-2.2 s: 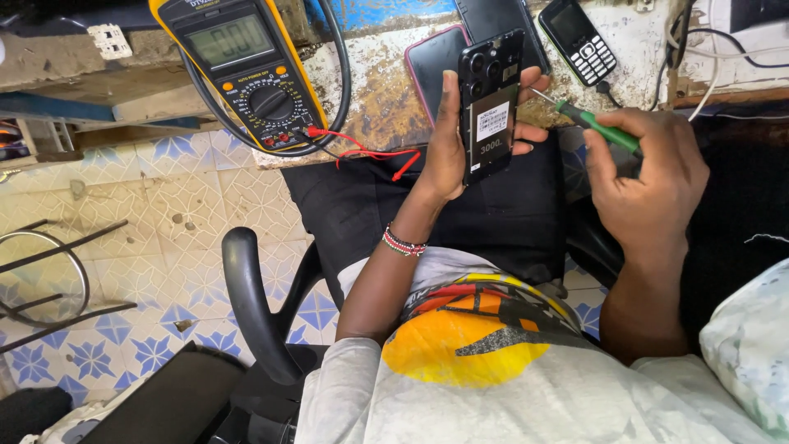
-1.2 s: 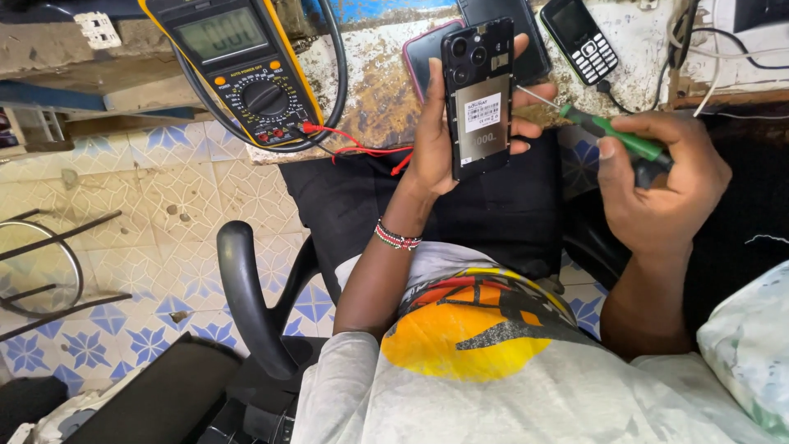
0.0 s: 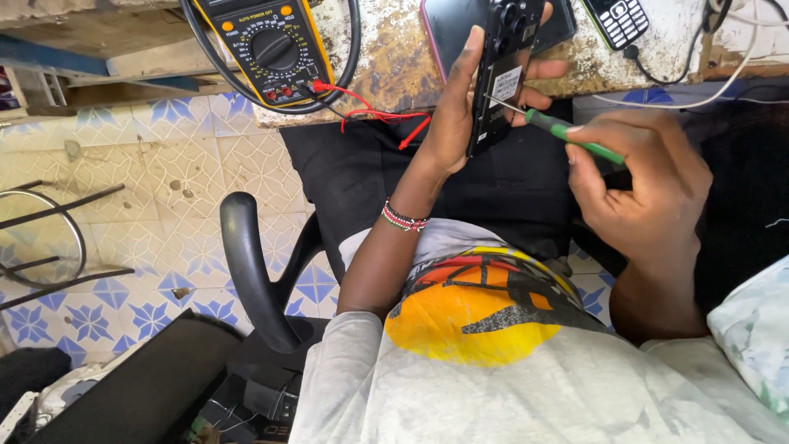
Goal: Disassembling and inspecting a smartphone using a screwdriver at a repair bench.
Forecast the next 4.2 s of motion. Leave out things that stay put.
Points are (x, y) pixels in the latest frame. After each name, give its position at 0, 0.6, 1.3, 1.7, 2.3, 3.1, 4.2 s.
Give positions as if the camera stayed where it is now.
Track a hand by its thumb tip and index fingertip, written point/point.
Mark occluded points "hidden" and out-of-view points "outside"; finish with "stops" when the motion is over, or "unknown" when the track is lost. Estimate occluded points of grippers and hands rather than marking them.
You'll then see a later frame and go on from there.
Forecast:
black smartphone: (503, 76) (500, 71) (500, 71) (505, 68) (448, 69) (458, 71) (466, 72)
green-handled screwdriver: (561, 130) (560, 128) (552, 128) (563, 131) (599, 65) (604, 84) (605, 93)
left hand: (473, 35)/(541, 17) (474, 37)/(536, 12) (471, 41)/(530, 16) (481, 40)/(538, 15) (405, 28)/(498, 36) (403, 30)/(523, 27) (411, 33)/(532, 45)
right hand: (577, 136)/(578, 131) (569, 153)/(596, 110) (598, 129)/(590, 172) (574, 150)/(592, 122) (602, 73)/(610, 62) (615, 98)/(632, 82) (616, 101)/(628, 94)

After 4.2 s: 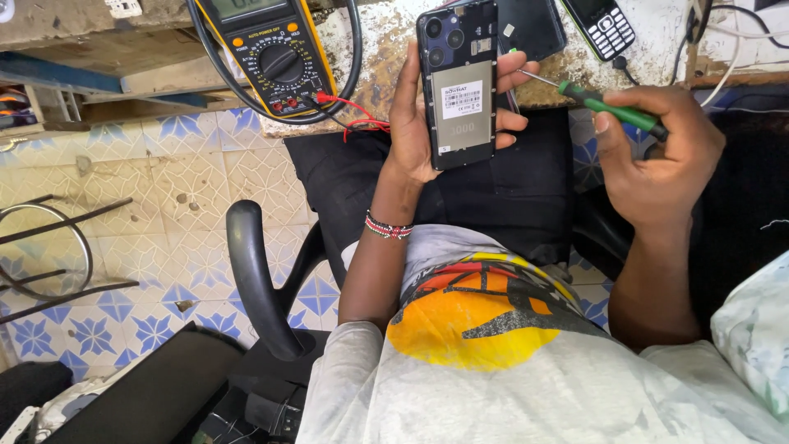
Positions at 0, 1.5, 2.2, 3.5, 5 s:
black smartphone: (460, 84) (456, 87) (468, 86) (455, 81) (399, 132)
green-handled screwdriver: (592, 101) (568, 139) (557, 137) (544, 124) (642, 28)
left hand: (407, 48)/(522, 58) (406, 50)/(507, 40) (422, 63)/(509, 41) (412, 51)/(498, 37) (349, 106)/(439, 95)
right hand: (602, 108)/(613, 102) (581, 145)/(589, 140) (592, 131)/(626, 179) (582, 121)/(578, 154) (534, 58)/(533, 50)

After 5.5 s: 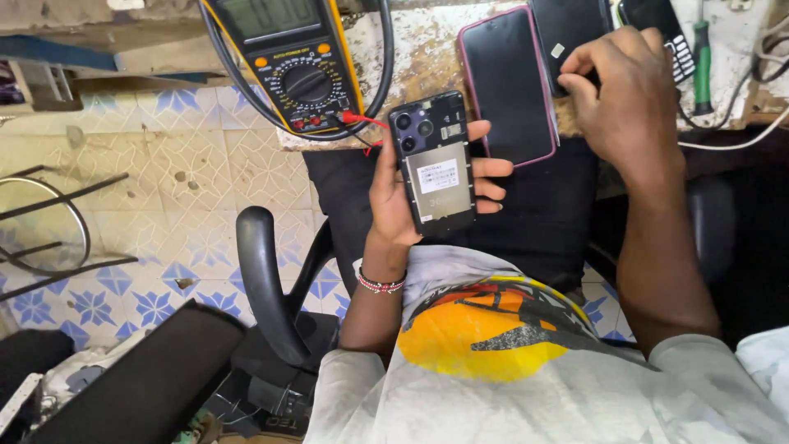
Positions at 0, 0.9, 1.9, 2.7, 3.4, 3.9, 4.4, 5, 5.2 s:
black smartphone: (435, 163) (461, 178) (472, 186) (475, 189) (455, 175) (451, 175) (456, 173) (466, 178) (466, 180)
green SIM card: (541, 99) (502, 153) (506, 163) (499, 166) (480, 145) (476, 143) (482, 143) (491, 148) (490, 150)
pale gold SIM card: (557, 51) (557, 51) (557, 51) (557, 51) (559, 50) (561, 49) (520, 134) (504, 133) (503, 137)
left hand: (385, 136)/(486, 127) (413, 141)/(504, 138) (432, 148)/(509, 176) (433, 148)/(512, 180) (408, 136)/(502, 130) (404, 140)/(499, 136) (408, 141)/(502, 133) (423, 153)/(503, 156) (423, 154)/(502, 157)
right hand: (567, 77)/(573, 71) (509, 154)/(531, 121) (514, 163)/(533, 122) (511, 164)/(519, 144) (561, 41)/(564, 47) (574, 53)/(573, 65) (520, 135)/(523, 124) (509, 137)/(506, 138) (505, 144)/(507, 141)

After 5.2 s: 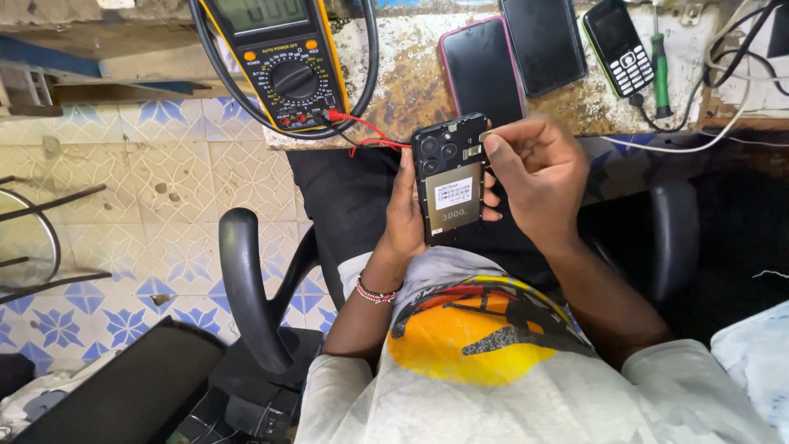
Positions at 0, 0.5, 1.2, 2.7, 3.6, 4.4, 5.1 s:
black smartphone: (450, 179) (459, 189) (465, 194) (416, 156) (421, 151) (439, 157) (445, 158)
dark phone back cover: (544, 35) (544, 35) (544, 35) (551, 37) (433, 168) (427, 174) (435, 173)
green SIM card: (472, 150) (484, 162) (489, 171) (427, 118) hidden hidden hidden
pale gold SIM card: (485, 136) (498, 150) (502, 159) hidden hidden hidden hidden
left hand: (408, 153)/(484, 156) (414, 157)/(500, 170) (423, 164)/(499, 175) (363, 132)/(451, 114) (375, 140)/(465, 120) (396, 143)/(472, 117) (424, 151)/(473, 113)
right hand: (487, 141)/(489, 139) (502, 149)/(510, 157) (503, 164)/(512, 172) (605, 14)/(609, 10) (448, 191)/(452, 138) (435, 202)/(439, 146) (435, 206)/(448, 152)

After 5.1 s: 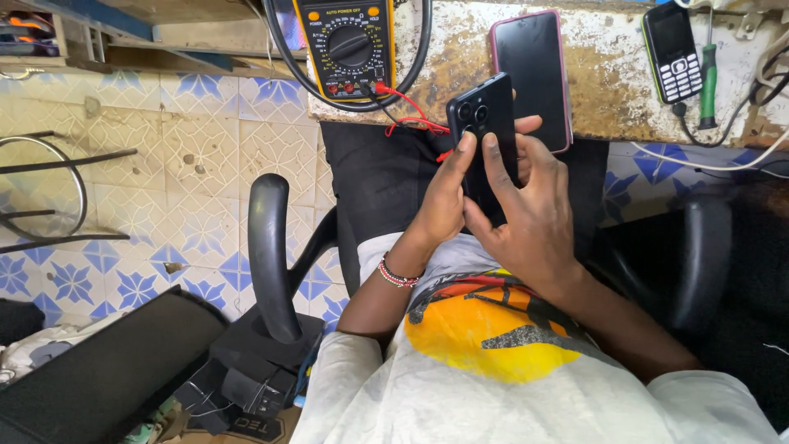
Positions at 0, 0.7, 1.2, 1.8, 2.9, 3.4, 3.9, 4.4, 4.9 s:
black smartphone: (485, 146) (498, 180) (499, 202) (486, 176) (492, 150) (486, 152) (473, 193) (484, 184) (508, 208)
dark phone back cover: (485, 146) hidden hidden hidden hidden hidden (477, 192) hidden hidden
left hand: (467, 134)/(517, 105) (466, 148)/(483, 115) (451, 182)/(473, 150) (426, 158)/(454, 123) (454, 123)/(474, 103) (440, 133)/(454, 113) (435, 189)/(423, 154) (483, 196)/(489, 148) (517, 220)/(537, 176)
right hand: (467, 194)/(489, 139) (526, 202)/(514, 191) (513, 218)/(515, 193) (490, 225)/(481, 213) (496, 215)/(518, 170) (524, 216)/(523, 196) (518, 223)/(513, 184) (500, 212)/(497, 228) (508, 218)/(494, 195)

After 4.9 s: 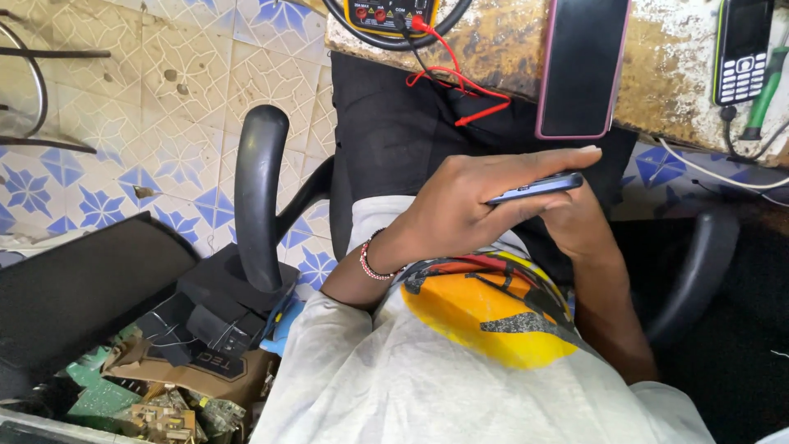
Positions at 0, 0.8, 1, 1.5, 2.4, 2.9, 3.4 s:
black smartphone: (536, 189) (535, 125) (533, 130) (529, 129) (508, 107) outside hidden
left hand: (556, 204)/(590, 158) (555, 142)/(570, 167) (549, 146)/(566, 155) (544, 144)/(562, 128) (520, 152)/(538, 100) (271, 54)/(295, 54) unknown
right hand: (528, 199)/(514, 173) (567, 199)/(520, 206) (572, 194)/(512, 208) (567, 200)/(512, 208) (514, 215)/(485, 229) (490, 204)/(465, 206) (495, 195)/(469, 195)

